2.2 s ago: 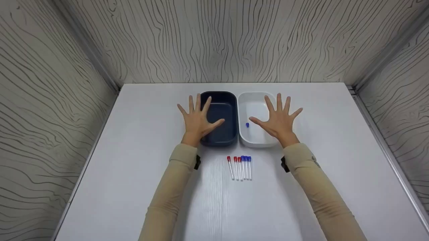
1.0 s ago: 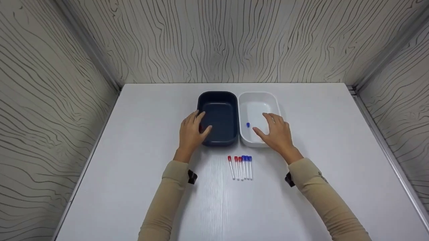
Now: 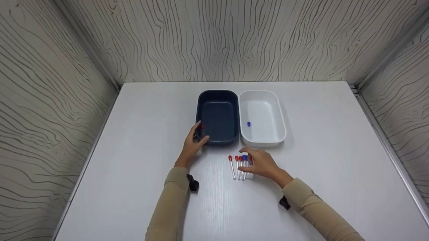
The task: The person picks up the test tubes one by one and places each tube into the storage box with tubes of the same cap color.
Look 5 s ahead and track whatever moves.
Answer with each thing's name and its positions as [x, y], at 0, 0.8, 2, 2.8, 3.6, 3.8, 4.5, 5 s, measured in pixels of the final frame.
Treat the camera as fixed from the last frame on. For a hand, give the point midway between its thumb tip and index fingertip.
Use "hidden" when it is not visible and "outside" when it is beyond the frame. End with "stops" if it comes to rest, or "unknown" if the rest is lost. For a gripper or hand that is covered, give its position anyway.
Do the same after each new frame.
red-capped test tube: [238, 167] [238, 168] [234, 162] [225, 138] [215, 130] [212, 132] [212, 134] [213, 136]
right hand: [244, 166] [243, 174] [238, 168] [229, 143] [219, 135] [217, 136] [217, 139] [218, 140]

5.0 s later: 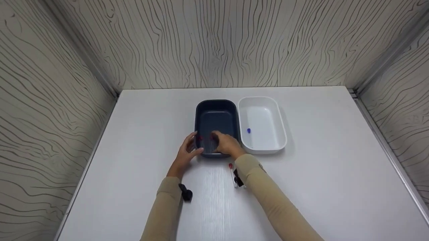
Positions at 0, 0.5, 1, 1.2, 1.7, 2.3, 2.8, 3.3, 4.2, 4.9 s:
red-capped test tube: [233, 175] [233, 175] [233, 175] [233, 175] [233, 175] [233, 175] [233, 176] [233, 176] [231, 175] [227, 168]
right hand: [218, 148] [216, 145] [221, 153] [223, 158] [232, 172] [236, 182] [237, 182] [238, 181] [236, 181] [232, 172]

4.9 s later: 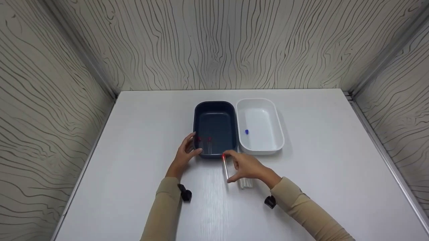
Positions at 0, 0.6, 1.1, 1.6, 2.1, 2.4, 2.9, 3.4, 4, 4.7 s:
red-capped test tube: [226, 168] [221, 151] [215, 140] [211, 139] [209, 141] [209, 143] stops
right hand: [230, 173] [225, 156] [220, 145] [216, 144] [214, 146] [214, 149] [214, 149] [214, 148] [218, 149] [229, 157]

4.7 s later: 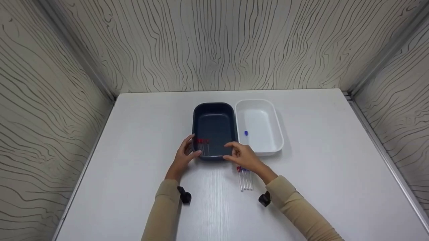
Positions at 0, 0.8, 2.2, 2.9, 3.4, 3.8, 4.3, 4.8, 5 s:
red-capped test tube: [240, 179] [240, 179] [240, 180] [238, 177] [233, 170] [227, 161] [221, 150] [217, 145] [216, 142]
right hand: [229, 158] [243, 175] [244, 185] [242, 183] [236, 176] [230, 166] [225, 155] [221, 149] [220, 147]

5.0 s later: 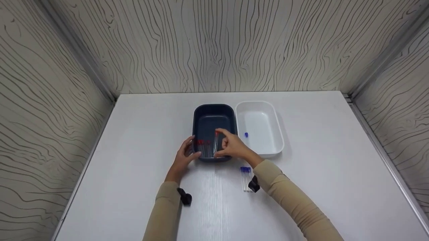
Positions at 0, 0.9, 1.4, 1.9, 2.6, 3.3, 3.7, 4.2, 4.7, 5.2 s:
red-capped test tube: [216, 144] [212, 142] [211, 143] [211, 146] [213, 148] hidden hidden [228, 150] stops
right hand: [220, 148] [217, 146] [215, 148] [215, 151] [215, 151] [217, 147] [227, 149] [244, 152] [263, 156] [285, 153]

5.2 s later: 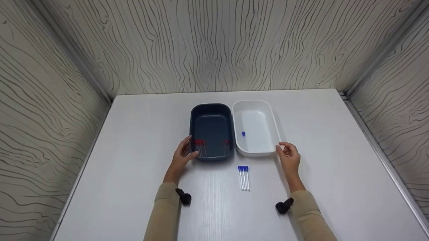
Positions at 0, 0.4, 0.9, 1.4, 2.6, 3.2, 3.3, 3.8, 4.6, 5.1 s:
blue-capped test tube: [241, 178] [241, 178] [241, 178] [241, 178] [241, 178] [241, 178] [241, 178] [241, 178] [247, 176] [248, 168]
left hand: [200, 150] [200, 149] [199, 150] [194, 161] [245, 184] [246, 183] [246, 183] [246, 184] [252, 180] [253, 173]

